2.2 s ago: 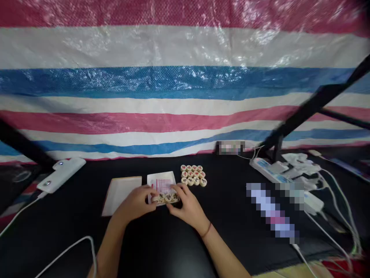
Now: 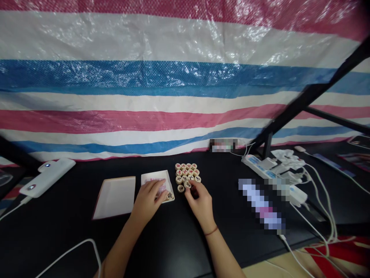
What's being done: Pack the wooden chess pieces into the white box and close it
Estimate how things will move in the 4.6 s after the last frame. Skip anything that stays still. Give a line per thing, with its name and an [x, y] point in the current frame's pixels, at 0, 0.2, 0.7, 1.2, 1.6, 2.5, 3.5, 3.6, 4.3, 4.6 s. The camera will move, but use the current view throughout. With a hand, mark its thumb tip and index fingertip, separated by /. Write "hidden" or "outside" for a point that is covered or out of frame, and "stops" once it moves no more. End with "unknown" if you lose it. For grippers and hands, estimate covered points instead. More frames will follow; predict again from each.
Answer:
left hand: [164, 190]/[166, 181] [161, 189]/[165, 182] [177, 181]/[178, 176] [177, 181]/[179, 179] [162, 183]/[165, 180] [150, 190]/[153, 188] [154, 195]/[156, 197] [154, 195]/[156, 199] [155, 195]/[158, 195] [154, 192]/[155, 193]
right hand: [188, 188]/[187, 182] [183, 190]/[181, 186] [183, 191]/[182, 185] [183, 191]/[182, 186] [183, 190]/[181, 187] [159, 205]/[160, 189] [158, 205]/[157, 190] [158, 206]/[157, 190] [159, 200]/[158, 189] [159, 199]/[157, 190]

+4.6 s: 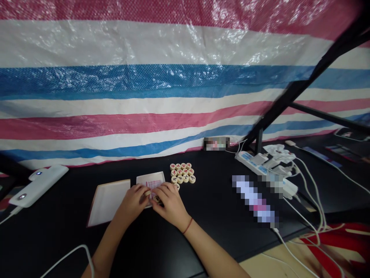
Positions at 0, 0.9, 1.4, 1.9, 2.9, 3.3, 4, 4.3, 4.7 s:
round wooden chess piece: [157, 198] hidden hidden [195, 183] [184, 188] stops
round wooden chess piece: [147, 193] [148, 193] [144, 187] [159, 175] hidden hidden hidden hidden hidden
left hand: [148, 194]/[150, 195] [144, 196]/[146, 194] [144, 189]/[146, 186] [162, 178]/[159, 170] [163, 195]/[166, 186] [153, 193]/[158, 189] [151, 192]/[155, 190] [156, 196]/[156, 198] [158, 200]/[158, 201]
right hand: [153, 201]/[151, 192] [153, 200]/[150, 192] [151, 188]/[145, 187] [192, 183]/[193, 179] [186, 190]/[183, 183] [185, 191]/[183, 183] [184, 190]/[183, 185] [176, 198]/[173, 188] [165, 207]/[162, 193]

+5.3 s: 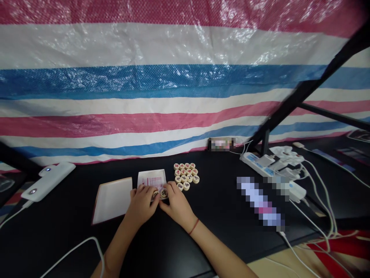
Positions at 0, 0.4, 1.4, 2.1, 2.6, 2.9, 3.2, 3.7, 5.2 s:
round wooden chess piece: [164, 194] [166, 194] [194, 188] hidden hidden hidden hidden hidden hidden
round wooden chess piece: [155, 194] [160, 190] [176, 199] [195, 187] stops
round wooden chess piece: hidden hidden hidden [165, 193] [165, 193] [165, 194] [160, 189] [192, 192] [200, 186]
left hand: [157, 194]/[157, 194] [161, 190]/[161, 188] [173, 201]/[176, 192] [163, 197]/[166, 190] [165, 195]/[169, 190] [165, 195]/[168, 190] [160, 191]/[162, 185] [165, 198]/[166, 190] [161, 196]/[163, 188]
right hand: [162, 199]/[160, 188] [164, 197]/[161, 188] [175, 201]/[174, 194] [195, 190]/[194, 186] [196, 190]/[194, 183] [187, 190]/[182, 186] [167, 195]/[160, 186] [194, 197]/[191, 191] [180, 185]/[175, 184]

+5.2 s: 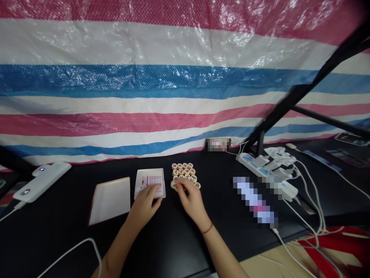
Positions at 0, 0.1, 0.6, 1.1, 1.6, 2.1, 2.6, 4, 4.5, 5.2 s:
white box: [150, 184] [150, 184] [150, 184] [150, 184] [150, 184] [145, 181] [142, 182] [152, 177] stops
folded red-and-white chessboard sheet: [151, 181] [151, 181] [151, 181] [151, 181] [151, 181] [145, 183] [158, 183] [186, 209] [192, 206] [192, 206]
round wooden chess piece: hidden [191, 179] [207, 180] [197, 184] stops
left hand: [159, 196]/[162, 187] [158, 197]/[161, 189] [158, 197]/[162, 193] [158, 196]/[162, 192] [160, 195]/[160, 184] [148, 194]/[146, 181] [146, 197]/[144, 187] [142, 192]/[141, 192] [147, 206]/[147, 212] [147, 204]/[146, 212]
right hand: [178, 185]/[174, 184] [193, 179]/[190, 179] [205, 181]/[210, 182] [198, 188]/[196, 182] [186, 187]/[181, 183] [149, 183]/[148, 178] [162, 182]/[159, 172] [188, 213]/[183, 203] [153, 214]/[153, 216] [154, 206]/[156, 210]

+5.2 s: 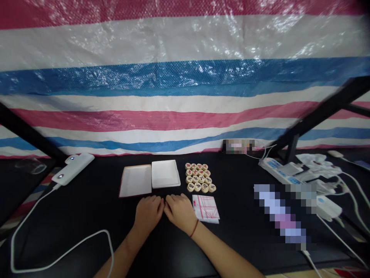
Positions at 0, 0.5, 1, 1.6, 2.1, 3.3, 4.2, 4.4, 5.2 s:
white box: [166, 174] [166, 174] [166, 174] [165, 174] [170, 193] [168, 199] stops
folded red-and-white chessboard sheet: [206, 208] [206, 208] [206, 208] [204, 208] [186, 191] [165, 202] stops
round wooden chess piece: hidden [188, 166] [188, 166] [188, 166] [188, 166] hidden [154, 181] [159, 180] hidden
round wooden chess piece: hidden hidden hidden hidden hidden hidden [192, 167] [192, 167] [183, 170]
left hand: [160, 199]/[159, 207] [160, 199]/[159, 207] [160, 199]/[159, 207] [158, 187]/[162, 183] [159, 192]/[162, 182] [153, 179]/[155, 178] [152, 182]/[157, 170] [156, 184]/[161, 172] [156, 182]/[162, 177]
right hand: [168, 202]/[169, 206] [168, 202]/[169, 206] [167, 201]/[170, 206] [204, 219]/[202, 203] [190, 199]/[184, 195] [183, 166]/[186, 163] [160, 182]/[156, 182] [167, 182]/[160, 178] [190, 163]/[191, 161]

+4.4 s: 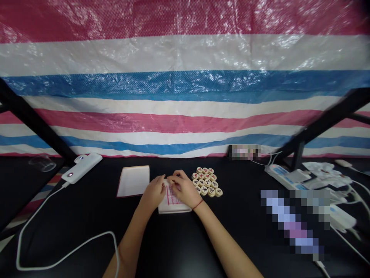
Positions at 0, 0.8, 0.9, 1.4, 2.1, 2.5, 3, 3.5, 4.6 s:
round wooden chess piece: [199, 170] [191, 173] [189, 173] [183, 175] [173, 185] [172, 185] hidden hidden hidden
round wooden chess piece: hidden hidden hidden hidden [207, 171] [207, 171] [197, 173] [187, 176] [180, 185]
left hand: [162, 186]/[167, 174] [163, 185]/[168, 179] [163, 185]/[168, 179] [168, 192]/[172, 178] [171, 189]/[174, 180] [172, 192]/[174, 178] [172, 188]/[177, 181] [182, 191]/[182, 176] [176, 191]/[180, 183]
right hand: [174, 184]/[167, 180] [196, 167]/[196, 165] [197, 170]/[197, 167] [184, 176]/[180, 170] [178, 187]/[174, 186] [176, 187]/[175, 187] [202, 172]/[203, 171] [186, 176]/[183, 166] [182, 189]/[181, 190]

